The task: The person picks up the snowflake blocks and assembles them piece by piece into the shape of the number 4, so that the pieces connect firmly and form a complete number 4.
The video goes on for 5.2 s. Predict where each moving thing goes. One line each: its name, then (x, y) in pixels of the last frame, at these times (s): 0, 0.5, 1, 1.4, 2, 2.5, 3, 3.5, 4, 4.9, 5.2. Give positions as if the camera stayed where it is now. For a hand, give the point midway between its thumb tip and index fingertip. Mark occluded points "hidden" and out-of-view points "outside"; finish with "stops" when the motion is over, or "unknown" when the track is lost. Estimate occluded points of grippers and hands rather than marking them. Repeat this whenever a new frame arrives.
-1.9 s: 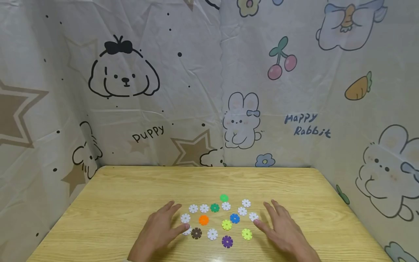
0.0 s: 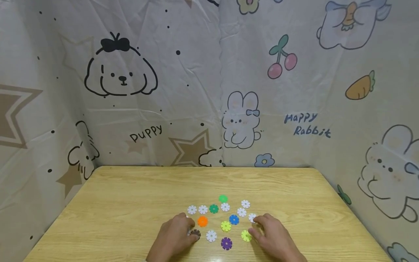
brown snowflake block: (196, 234) (196, 234) (196, 234) (196, 235) (197, 234) (197, 235) (197, 235) (197, 235) (198, 234) (204, 232) (206, 232)
left hand: (197, 232) (198, 232) (197, 233) (196, 233) (197, 233) (198, 233) (198, 234) (198, 235) (199, 234) (207, 233) (209, 233)
right hand: (249, 224) (249, 225) (247, 228) (245, 231) (244, 234) (244, 233) (244, 233) (245, 233) (245, 235) (240, 232) (237, 230)

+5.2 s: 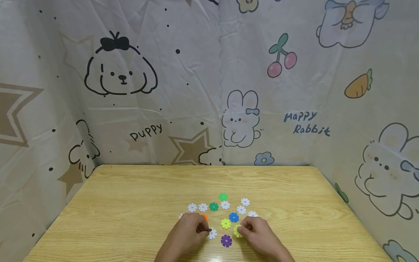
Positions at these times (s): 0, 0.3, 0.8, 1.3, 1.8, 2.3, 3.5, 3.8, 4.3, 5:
yellow-green snowflake block: (238, 231) (234, 230) (226, 229) (222, 230) (221, 232) (221, 233) (218, 231) (217, 231) (215, 232) (211, 231)
left hand: (209, 230) (211, 230) (213, 230) (213, 231) (213, 231) (214, 231) (212, 228) (214, 229) (217, 231) (213, 230)
right hand: (237, 228) (233, 227) (226, 227) (222, 227) (221, 229) (221, 231) (218, 229) (218, 230) (216, 231) (217, 228)

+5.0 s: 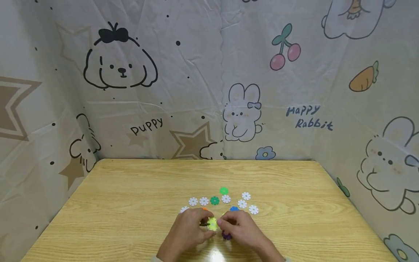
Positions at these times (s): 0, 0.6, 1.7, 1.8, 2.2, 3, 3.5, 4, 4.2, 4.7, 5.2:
purple snowflake block: (227, 235) (227, 235) (227, 234) (227, 234) (227, 233) (228, 232) (229, 232) (229, 228) (228, 227) (223, 227) (221, 227)
right hand: (217, 221) (221, 221) (225, 233) (225, 233) (225, 232) (226, 232) (228, 232) (226, 229) (225, 227) (221, 226) (218, 227)

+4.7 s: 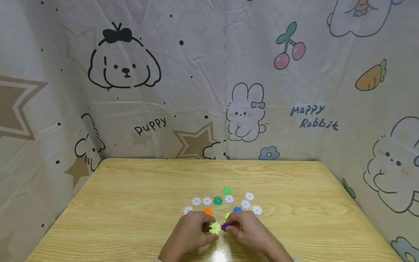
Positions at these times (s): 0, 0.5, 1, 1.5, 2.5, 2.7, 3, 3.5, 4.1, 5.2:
yellow-green snowflake block: (215, 228) (215, 228) (215, 228) (214, 228) (208, 230) (205, 229) (202, 227) (197, 226) (192, 227) (190, 227)
purple snowflake block: (227, 227) (224, 227) (223, 228) (222, 226) (217, 227) (215, 228) (211, 225) (205, 224) (199, 224) (197, 224)
left hand: (217, 229) (217, 230) (216, 232) (216, 232) (217, 231) (215, 228) (211, 226) (206, 224) (200, 225) (198, 225)
right hand: (224, 226) (221, 227) (220, 226) (219, 226) (215, 228) (217, 228) (221, 226) (220, 226) (217, 225) (214, 226)

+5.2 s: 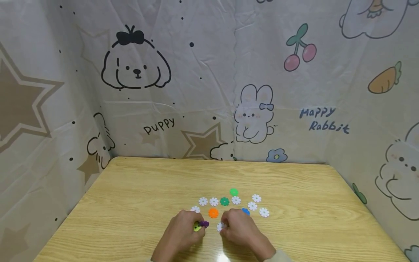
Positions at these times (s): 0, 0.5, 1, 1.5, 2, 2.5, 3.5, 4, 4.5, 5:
yellow-green snowflake block: (197, 227) (197, 226) (201, 225) (205, 225) (208, 225) stops
purple snowflake block: (204, 224) (204, 223) (208, 222) (212, 221) (216, 222) stops
white snowflake block: (221, 227) (222, 226) (226, 226) (229, 222) (228, 220) (226, 222) (225, 223) (224, 222) stops
left hand: (205, 225) (205, 224) (209, 223) (213, 222) (216, 223) (218, 223) (217, 225) (217, 223) (219, 222) (222, 223)
right hand: (221, 227) (223, 225) (227, 225) (229, 220) (228, 219) (226, 220) (225, 222) (223, 220) stops

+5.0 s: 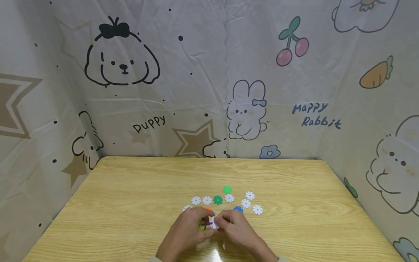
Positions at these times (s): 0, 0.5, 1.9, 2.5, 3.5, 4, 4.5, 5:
purple snowflake block: (208, 223) (202, 222) (196, 221) (193, 221) (192, 220) (196, 221) (201, 223) (204, 223)
white snowflake block: (214, 222) (209, 219) (204, 218) (202, 218) (200, 216) (205, 218) (210, 221) (212, 221)
left hand: (215, 222) (210, 222) (207, 219) (204, 218) (202, 217) (207, 218) (212, 221) (215, 222)
right hand: (214, 221) (219, 215) (227, 214) (226, 216) (230, 215) (227, 213) (223, 214) (221, 216)

